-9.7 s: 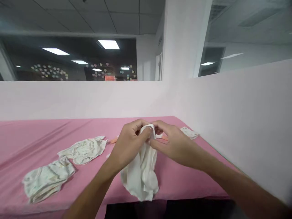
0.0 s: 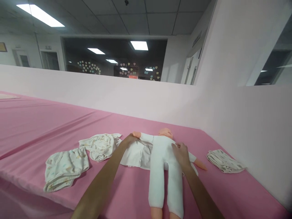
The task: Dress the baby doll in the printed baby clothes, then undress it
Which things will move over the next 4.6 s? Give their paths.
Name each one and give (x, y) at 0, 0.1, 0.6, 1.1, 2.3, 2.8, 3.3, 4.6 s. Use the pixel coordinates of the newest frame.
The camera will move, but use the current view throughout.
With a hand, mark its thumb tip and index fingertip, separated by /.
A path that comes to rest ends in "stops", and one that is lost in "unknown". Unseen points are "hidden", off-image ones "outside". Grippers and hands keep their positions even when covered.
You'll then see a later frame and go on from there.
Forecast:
white printed baby shirt: (141, 155) (141, 155) (139, 148) (142, 148) (149, 148) (178, 162) (184, 168) (187, 165)
left hand: (142, 136)/(141, 137) (142, 138)/(141, 138) (139, 127)/(139, 124) (151, 142)/(159, 138) (184, 157)/(188, 152) (181, 152)/(181, 146) (183, 158)/(184, 153) (194, 156)/(189, 153)

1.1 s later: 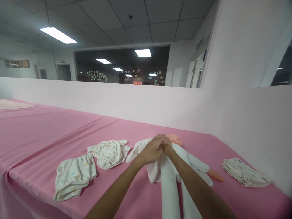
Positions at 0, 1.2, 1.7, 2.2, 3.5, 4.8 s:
baby doll with white cloth body: (174, 159) (179, 165) (178, 163) (178, 166) (180, 166) (182, 173)
white printed baby shirt: (150, 157) (156, 156) (189, 172) (196, 179) (199, 177) (193, 175)
left hand: (159, 150)/(167, 145) (195, 167)/(199, 160) (192, 161)/(191, 154) (195, 169)/(195, 162) (207, 166)/(200, 162) (161, 156)/(157, 154)
right hand: (156, 139)/(158, 138) (199, 193)/(199, 189) (218, 182)/(214, 182) (255, 181)/(247, 179) (211, 159)/(211, 162) (206, 188)/(215, 195)

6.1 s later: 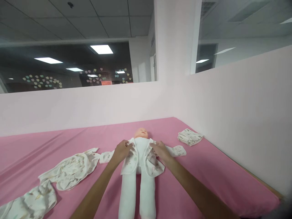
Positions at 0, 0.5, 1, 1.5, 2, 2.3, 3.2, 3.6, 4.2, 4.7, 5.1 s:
left hand: (132, 143)/(130, 144) (134, 140)/(134, 140) (138, 137)/(139, 138) (138, 136)/(138, 138) (138, 138)/(139, 140) (138, 138)/(139, 139) (137, 136)/(139, 140) (138, 139)/(140, 138) (135, 144)/(136, 145) (134, 144)/(137, 143) (138, 145)/(140, 146)
right hand: (151, 144)/(153, 144) (147, 140)/(150, 140) (141, 135)/(140, 137) (141, 136)/(139, 137) (140, 137)/(138, 137) (141, 137)/(139, 137) (141, 138)/(139, 138) (142, 141)/(139, 138) (147, 146)/(146, 148) (146, 145)/(145, 147) (144, 143)/(142, 145)

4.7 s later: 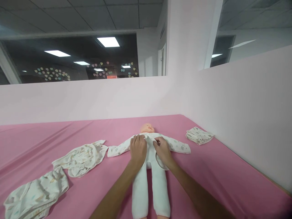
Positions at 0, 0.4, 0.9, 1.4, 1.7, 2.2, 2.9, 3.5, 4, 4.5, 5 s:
left hand: (142, 139)/(145, 138) (146, 141)/(148, 141) (145, 142)/(148, 144) (146, 142)/(147, 143) (147, 141)/(149, 144) (147, 140)/(148, 143) (143, 157)/(147, 154) (140, 145)/(145, 141) (143, 148)/(144, 148) (144, 149)/(145, 152) (143, 151)/(146, 153)
right hand: (155, 141)/(153, 143) (152, 139)/(150, 140) (151, 141)/(149, 141) (150, 142)/(147, 143) (150, 143)/(146, 142) (151, 143)/(150, 141) (159, 153)/(158, 156) (155, 140)/(154, 141) (151, 144)/(150, 146) (151, 145)/(149, 146) (149, 148)/(147, 148)

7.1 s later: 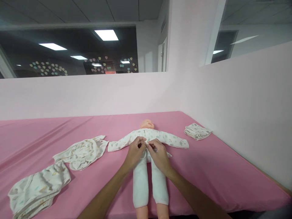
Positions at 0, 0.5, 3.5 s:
left hand: (145, 143)/(146, 140) (144, 156)/(144, 148) (138, 136)/(142, 139)
right hand: (148, 144)/(147, 146) (155, 154)/(153, 146) (158, 151)/(156, 146)

